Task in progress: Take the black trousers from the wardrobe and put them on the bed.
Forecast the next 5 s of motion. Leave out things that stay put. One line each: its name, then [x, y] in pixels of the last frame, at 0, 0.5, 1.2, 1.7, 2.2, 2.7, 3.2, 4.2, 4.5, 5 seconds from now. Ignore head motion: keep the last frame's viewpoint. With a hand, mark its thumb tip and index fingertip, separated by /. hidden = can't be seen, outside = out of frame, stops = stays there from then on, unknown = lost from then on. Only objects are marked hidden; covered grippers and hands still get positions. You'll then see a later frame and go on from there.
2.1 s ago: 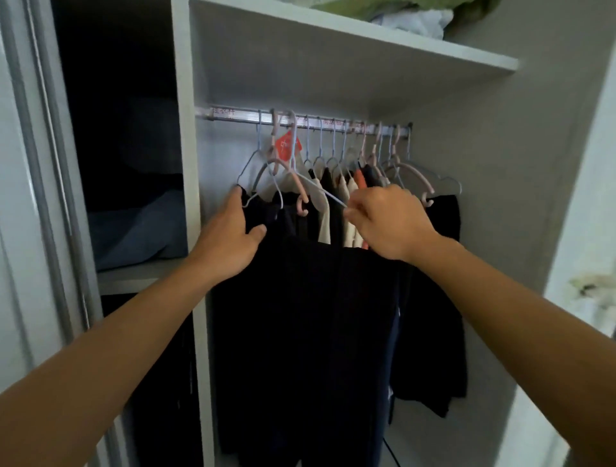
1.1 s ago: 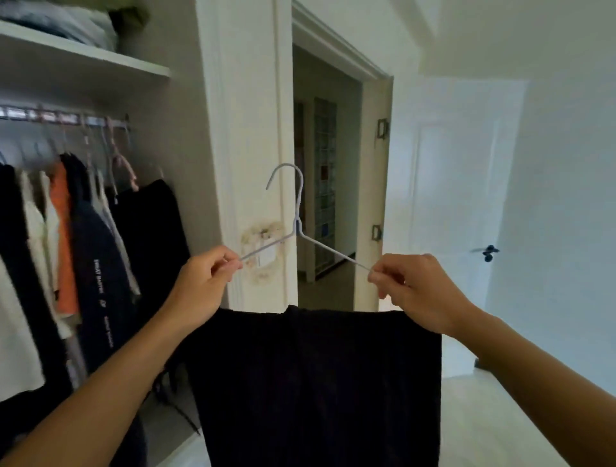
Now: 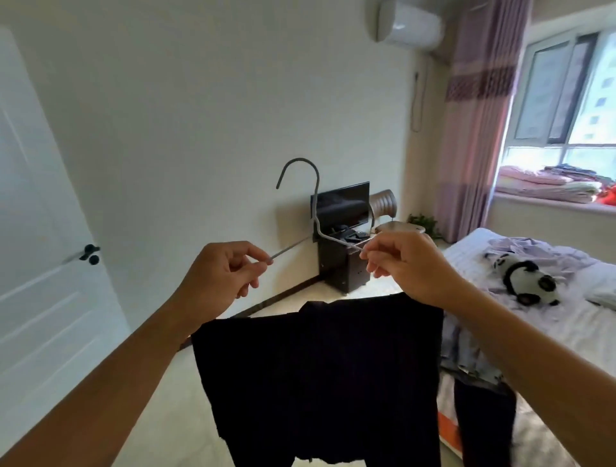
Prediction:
black trousers on wire hanger: [322, 380] [421, 344] [473, 304] [462, 285] [473, 293] [474, 311] [472, 332] [456, 335] stops
left hand: [266, 263]/[272, 261] [390, 257]/[394, 258] [446, 254]/[448, 254] [446, 252]/[447, 251] [463, 256]/[464, 256] [462, 274]/[467, 272] [474, 299]/[466, 292] [472, 270]/[465, 267] [463, 258]/[456, 253] [436, 237]/[428, 227]
right hand: [368, 255]/[362, 259] [479, 272]/[472, 271] [512, 268]/[508, 268] [497, 266]/[494, 264] [505, 269]/[502, 268] [508, 288]/[501, 284] [501, 305]/[498, 304] [479, 274]/[479, 271] [468, 256]/[468, 251] [445, 229]/[444, 223]

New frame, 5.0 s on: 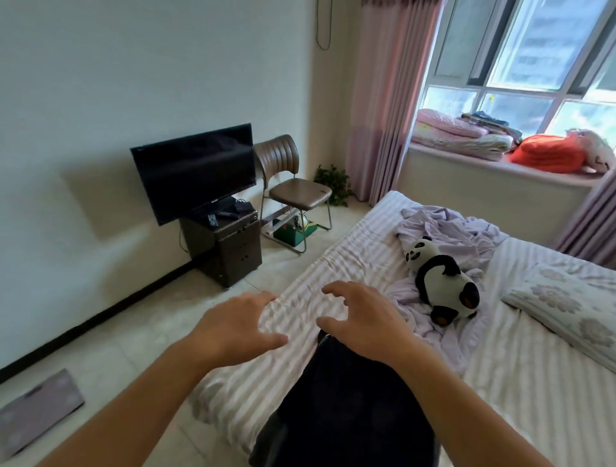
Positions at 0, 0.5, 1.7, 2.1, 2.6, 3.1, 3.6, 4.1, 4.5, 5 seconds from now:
left hand: [292, 334]/[283, 288] [143, 397]/[107, 301] unknown
right hand: [315, 315]/[319, 281] [189, 376]/[189, 286] unknown

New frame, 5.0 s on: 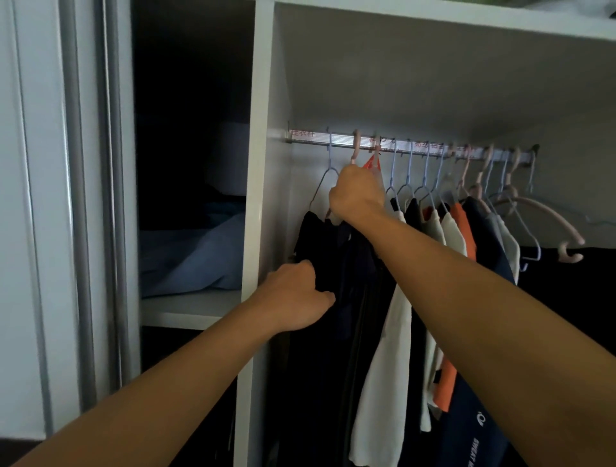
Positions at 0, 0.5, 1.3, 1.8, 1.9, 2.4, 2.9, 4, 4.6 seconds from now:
navy-black trousers on wire hanger: [313, 342] [325, 345] [346, 349] [518, 466] outside hidden hidden hidden hidden
left hand: [337, 289]/[316, 279] [337, 278]/[317, 251] [339, 266]/[318, 234] [418, 267]/[383, 201] [439, 276]/[418, 216] unknown
right hand: [345, 190]/[345, 191] [365, 168]/[365, 174] [418, 175]/[426, 198] outside unknown

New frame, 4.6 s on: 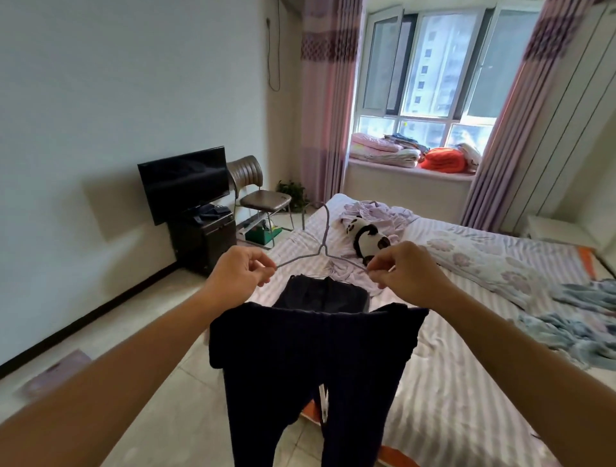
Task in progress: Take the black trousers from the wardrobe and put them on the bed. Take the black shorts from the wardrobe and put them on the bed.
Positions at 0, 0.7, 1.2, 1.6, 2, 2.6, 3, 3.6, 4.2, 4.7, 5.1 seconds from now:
navy-black trousers on wire hanger: [318, 371] [322, 294] [331, 275] [329, 289] [328, 306] [327, 311] [314, 308] [314, 308] [314, 308] [314, 308] hidden
left hand: [273, 271]/[274, 271] [299, 243]/[301, 243] [317, 229]/[320, 228] [318, 243]/[321, 243] [322, 263]/[321, 260] [325, 265]/[324, 263] [323, 243]/[322, 242] [301, 204]/[295, 200] [238, 207]/[223, 194] [193, 252]/[157, 239] outside
right hand: [369, 275]/[365, 274] [353, 250]/[350, 250] [358, 233]/[356, 234] [352, 250]/[349, 252] [351, 264]/[348, 265] [345, 270]/[344, 271] [335, 248]/[335, 249] [313, 202]/[313, 198] [259, 200]/[252, 185] [220, 241]/[196, 223] [91, 431]/[4, 402]

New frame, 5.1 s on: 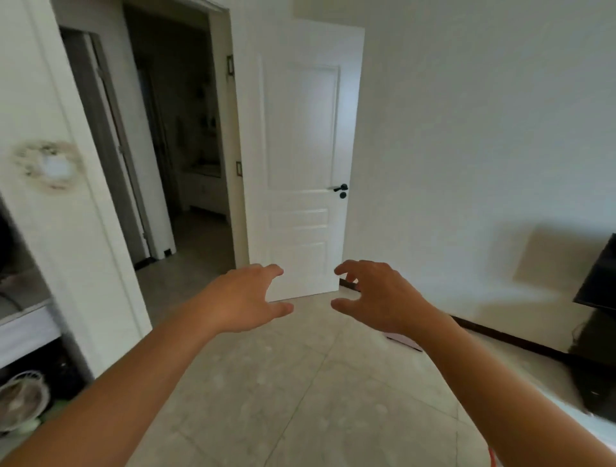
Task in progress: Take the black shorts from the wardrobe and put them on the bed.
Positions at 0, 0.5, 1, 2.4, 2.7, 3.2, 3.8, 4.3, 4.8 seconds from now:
left hand: [298, 302]/[286, 264] outside outside outside outside outside outside outside outside
right hand: [327, 299]/[332, 267] [17, 310]/[34, 271] outside outside outside outside outside outside outside

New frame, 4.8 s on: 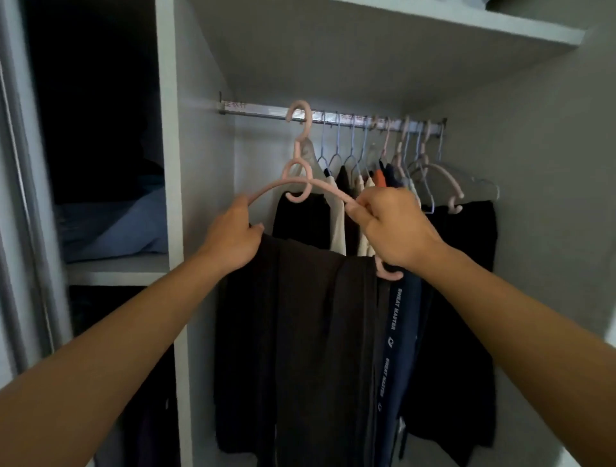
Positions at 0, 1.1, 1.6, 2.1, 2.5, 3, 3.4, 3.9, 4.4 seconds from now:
black shorts on pink hanger: [298, 347] outside hidden hidden hidden hidden hidden hidden hidden
left hand: [260, 222]/[252, 196] outside unknown

